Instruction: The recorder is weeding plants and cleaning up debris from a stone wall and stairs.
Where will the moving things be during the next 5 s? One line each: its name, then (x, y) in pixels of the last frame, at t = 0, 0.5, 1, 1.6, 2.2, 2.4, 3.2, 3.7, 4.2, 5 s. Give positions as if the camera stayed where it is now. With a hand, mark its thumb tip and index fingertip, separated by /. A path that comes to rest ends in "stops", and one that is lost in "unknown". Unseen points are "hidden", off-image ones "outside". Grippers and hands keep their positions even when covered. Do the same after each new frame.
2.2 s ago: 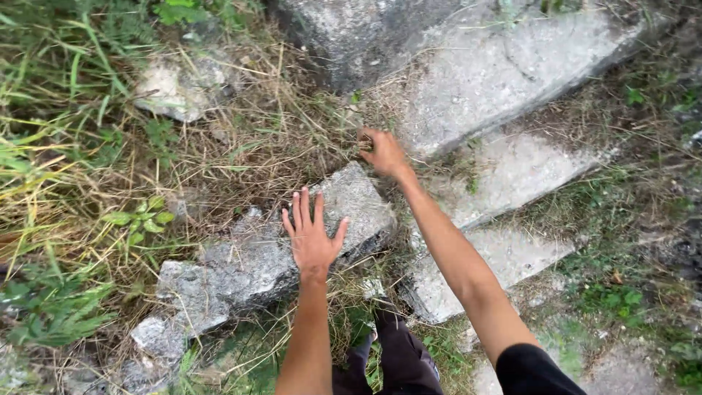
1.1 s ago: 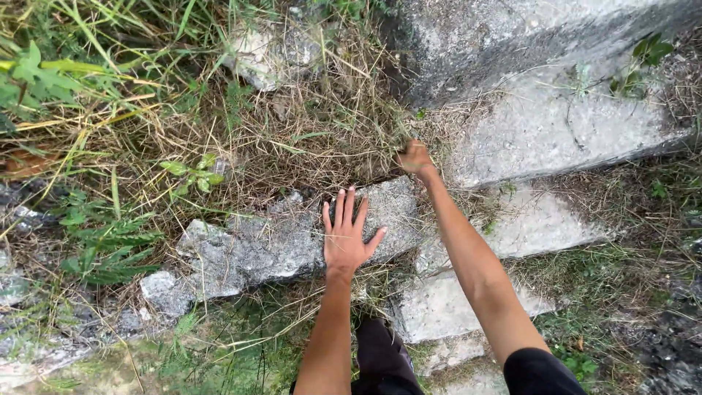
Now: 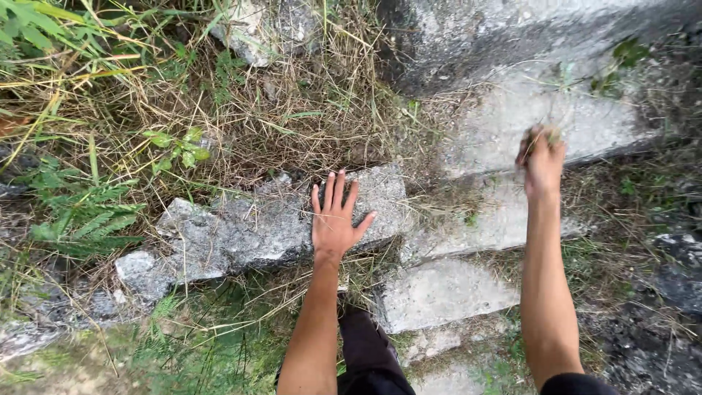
clump of dry grass and weeds: hidden hidden (339, 144) (339, 140) (333, 110) (309, 111) (326, 114) (393, 144) (327, 124) (337, 123)
left hand: (374, 212)/(355, 180) (310, 208)/(283, 183) (277, 209)/(242, 190) (281, 208)/(246, 188) (287, 207)/(249, 187) stops
right hand: (537, 128)/(528, 135) (469, 182)/(491, 154) (325, 158)/(342, 146) (340, 140)/(346, 145) (334, 98)/(334, 105) (291, 140)/(300, 103) (327, 116)/(330, 124) (404, 144)/(402, 156) (337, 141)/(329, 127) (335, 127)/(345, 135)

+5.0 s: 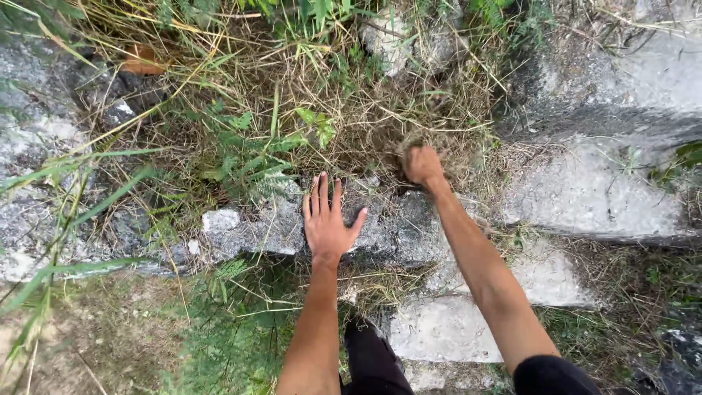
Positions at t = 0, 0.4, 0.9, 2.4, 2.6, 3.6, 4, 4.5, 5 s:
clump of dry grass and weeds: (412, 147) (476, 163) (417, 142) (471, 136) (407, 146) (359, 153) (450, 115) (382, 130) (370, 124)
right hand: (410, 150)/(416, 160) (469, 171)/(473, 173) (419, 161)/(412, 149) (465, 147)/(456, 141) (394, 171)/(402, 167) (350, 158)/(354, 158) (478, 97)/(466, 89) (366, 143)/(368, 104) (359, 128)/(361, 133)

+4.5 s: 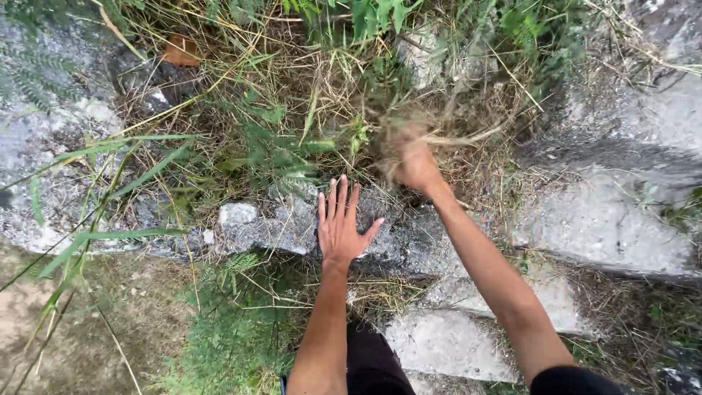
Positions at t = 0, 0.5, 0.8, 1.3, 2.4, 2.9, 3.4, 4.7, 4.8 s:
clump of dry grass and weeds: (404, 140) (390, 132) (409, 122) (399, 122) (536, 315) (536, 294) (538, 275) stops
left hand: (382, 218)/(354, 183) (383, 217)/(356, 186) (384, 218)/(355, 185) (387, 218)/(359, 185) (389, 215)/(368, 182) (390, 217)/(368, 184) (389, 217)/(365, 183) (411, 217)/(384, 178) (411, 218)/(383, 178)
right hand: (385, 152)/(392, 113) (378, 135)/(379, 141) (403, 140)/(398, 116) (389, 149)/(392, 141) (501, 319)/(514, 315) (520, 303)/(522, 296) (537, 284)/(526, 273) (496, 97)/(513, 92) (507, 103)/(510, 100)

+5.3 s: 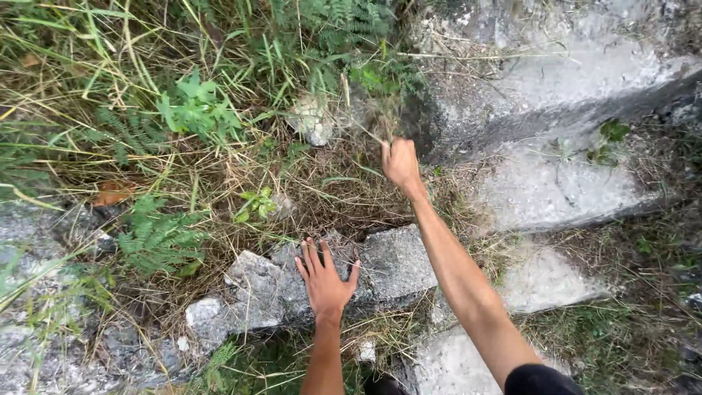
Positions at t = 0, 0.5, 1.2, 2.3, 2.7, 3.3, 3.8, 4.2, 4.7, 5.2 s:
bunch of dry grass stalks: (386, 129) (345, 179) (347, 109) (381, 201) (390, 140) (383, 174) (364, 214) (405, 162) (413, 174) (413, 179)
right hand: (386, 141)/(383, 150) (337, 200)/(339, 213) (345, 105)/(328, 118) (427, 233)/(438, 236) (381, 158)/(383, 140) (375, 174)/(385, 184) (379, 220)/(376, 217) (406, 162)/(408, 147) (409, 167)/(413, 173) (412, 170)/(415, 177)

